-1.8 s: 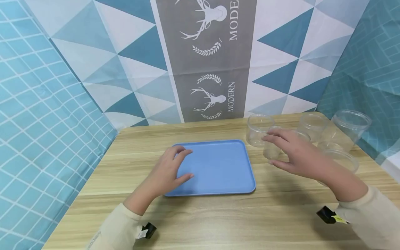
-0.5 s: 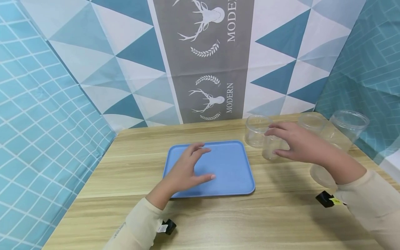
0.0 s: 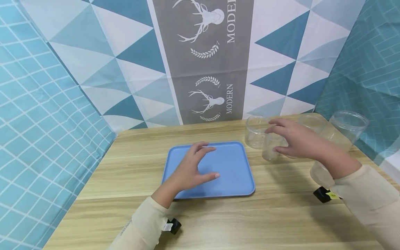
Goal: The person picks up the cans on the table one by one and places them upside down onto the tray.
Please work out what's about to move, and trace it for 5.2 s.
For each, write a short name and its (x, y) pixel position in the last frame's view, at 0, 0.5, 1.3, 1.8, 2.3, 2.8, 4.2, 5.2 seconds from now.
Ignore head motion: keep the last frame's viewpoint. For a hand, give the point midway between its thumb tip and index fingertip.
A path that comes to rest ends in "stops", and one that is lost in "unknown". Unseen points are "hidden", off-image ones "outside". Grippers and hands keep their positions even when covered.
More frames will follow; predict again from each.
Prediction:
slim clear plastic can: (273, 146) (273, 146) (273, 146) (273, 146) (272, 146) (271, 147) (269, 152) (264, 149)
left hand: (214, 163) (217, 160) (222, 152) (225, 151) (229, 149) (230, 149) (234, 151) (224, 142)

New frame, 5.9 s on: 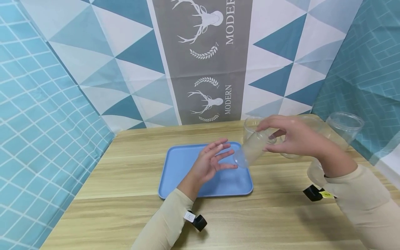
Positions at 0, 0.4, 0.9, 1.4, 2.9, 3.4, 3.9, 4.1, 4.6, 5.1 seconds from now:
slim clear plastic can: (252, 149) (247, 146) (242, 144) (238, 142) (218, 139) (210, 138) (204, 139) (202, 138) (192, 138) (187, 139)
left hand: (223, 143) (223, 144) (223, 146) (219, 145) (199, 142) (190, 142) (183, 141) (181, 141) (171, 140) (164, 140)
right hand: (259, 141) (254, 140) (253, 137) (251, 137) (251, 149) (249, 155) (252, 159) (251, 159) (246, 160) (245, 164)

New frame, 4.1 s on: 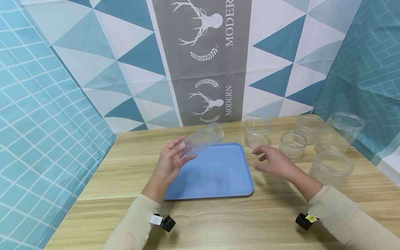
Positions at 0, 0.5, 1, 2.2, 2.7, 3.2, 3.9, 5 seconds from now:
slim clear plastic can: (202, 139) (193, 139) (187, 140) (180, 149) (179, 156) (177, 157) (176, 154) (176, 148)
left hand: (181, 142) (172, 141) (165, 141) (160, 144) (165, 148) (168, 148) (172, 145) (177, 140)
right hand: (251, 160) (247, 161) (245, 165) (245, 168) stops

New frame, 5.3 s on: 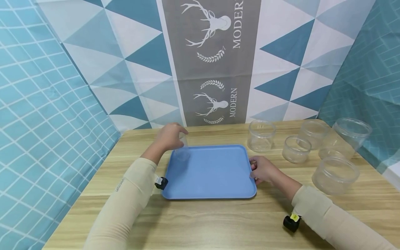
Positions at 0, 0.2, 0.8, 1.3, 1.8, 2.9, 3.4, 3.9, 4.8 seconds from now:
left hand: (180, 139) (179, 139) (179, 140) (186, 140) (197, 142) (209, 151) (214, 152) (221, 152) (231, 149)
right hand: (248, 171) (248, 171) (248, 170) (247, 170) (248, 171) (252, 160) (259, 151) (260, 144) (259, 135)

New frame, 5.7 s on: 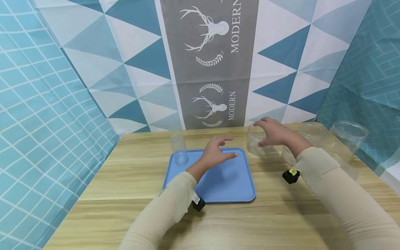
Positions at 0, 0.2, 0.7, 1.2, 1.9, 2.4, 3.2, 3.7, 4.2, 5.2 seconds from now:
left hand: (233, 147) (233, 147) (236, 147) (237, 146) (238, 143) (238, 142) (231, 140) (229, 140) (227, 141) (218, 139)
right hand: (254, 135) (251, 133) (248, 129) (249, 131) (249, 132) (248, 130) (249, 130) (250, 130) (251, 134) (257, 136)

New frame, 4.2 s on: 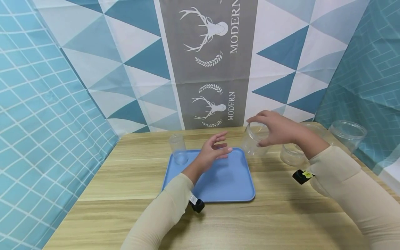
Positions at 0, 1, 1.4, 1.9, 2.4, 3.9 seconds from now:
wide clear plastic can: (257, 140) (256, 144) (253, 143) (244, 145) (239, 147) (222, 153)
left hand: (227, 141) (217, 139) (217, 139) (221, 142) (221, 143) (203, 147)
right hand: (250, 134) (256, 136) (259, 135) (253, 137) (248, 140) (254, 148)

